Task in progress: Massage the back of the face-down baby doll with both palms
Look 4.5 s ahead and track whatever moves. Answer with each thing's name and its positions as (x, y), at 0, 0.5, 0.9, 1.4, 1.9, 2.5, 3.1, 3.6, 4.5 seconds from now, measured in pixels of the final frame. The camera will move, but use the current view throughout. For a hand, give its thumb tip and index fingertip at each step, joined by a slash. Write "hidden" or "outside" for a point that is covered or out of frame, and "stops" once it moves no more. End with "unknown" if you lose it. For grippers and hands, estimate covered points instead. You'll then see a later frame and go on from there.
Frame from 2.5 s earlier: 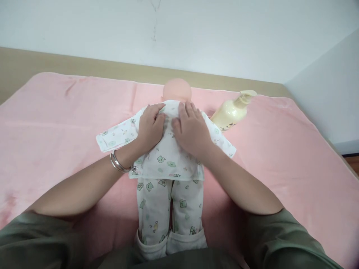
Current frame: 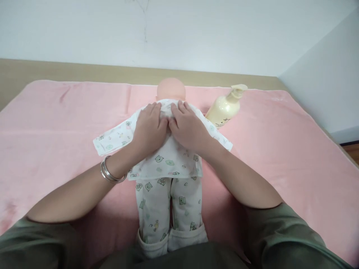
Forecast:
left hand: (164, 116)/(167, 106) (158, 111)/(165, 103) (168, 121)/(169, 107) (160, 114)/(163, 105) (162, 114)/(168, 110) (160, 114)/(162, 103) (164, 118)/(165, 107) (167, 122)/(167, 108) (161, 114)/(167, 111)
right hand: (171, 117)/(172, 103) (169, 131)/(173, 113) (171, 111)/(174, 104) (168, 129)/(170, 113) (167, 117)/(172, 102) (168, 126)/(174, 112) (169, 119)/(170, 112) (172, 113)/(178, 98) (165, 118)/(170, 101)

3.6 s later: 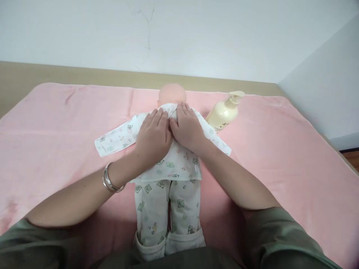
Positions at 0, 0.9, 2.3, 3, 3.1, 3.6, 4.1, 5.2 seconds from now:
left hand: (168, 125)/(168, 112) (161, 117)/(167, 114) (162, 118)/(162, 109) (165, 126)/(164, 111) (161, 120)/(162, 108) (159, 118)/(162, 109) stops
right hand: (172, 117)/(178, 102) (166, 122)/(170, 105) (169, 120)/(175, 105) (171, 118)/(174, 104) (168, 122)/(172, 108) (166, 120)/(170, 104) (166, 122)/(164, 109) (174, 112)/(161, 102)

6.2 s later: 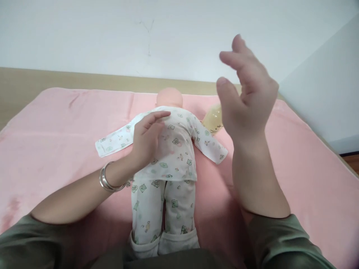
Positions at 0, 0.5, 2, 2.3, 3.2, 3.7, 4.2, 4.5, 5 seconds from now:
left hand: (162, 122)/(169, 114) (198, 89)/(213, 82) (170, 117)/(187, 114) (143, 102)/(174, 98) unknown
right hand: (226, 82)/(218, 55) (207, 82)/(203, 90) (207, 92)/(206, 93) (183, 105)/(166, 90) unknown

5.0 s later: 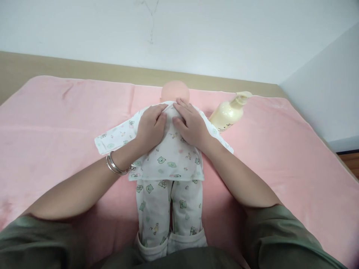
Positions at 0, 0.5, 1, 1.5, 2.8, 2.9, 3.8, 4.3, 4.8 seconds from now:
left hand: (164, 112)/(171, 108) (157, 115)/(167, 109) (158, 116)/(166, 108) (158, 116)/(164, 106) (171, 123)/(173, 110) (169, 122)/(171, 109) (163, 115)/(166, 107) (165, 119)/(170, 108) (164, 118)/(168, 107)
right hand: (174, 117)/(170, 103) (164, 130)/(159, 112) (161, 136)/(161, 116) (168, 127)/(173, 108) (175, 118)/(185, 103) (175, 121)/(184, 107) (171, 125)/(179, 110) (171, 121)/(178, 107) (172, 123)/(179, 109)

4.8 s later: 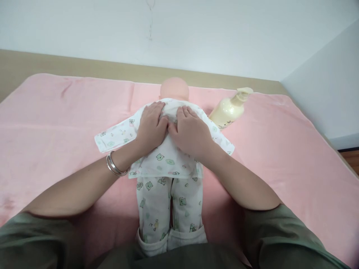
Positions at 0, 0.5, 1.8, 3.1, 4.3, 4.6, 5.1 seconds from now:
right hand: (171, 120)/(179, 107) (174, 116)/(179, 101) (172, 118)/(176, 103) (172, 123)/(174, 115) (171, 124)/(179, 108) (173, 114)/(179, 100) (169, 124)/(174, 107)

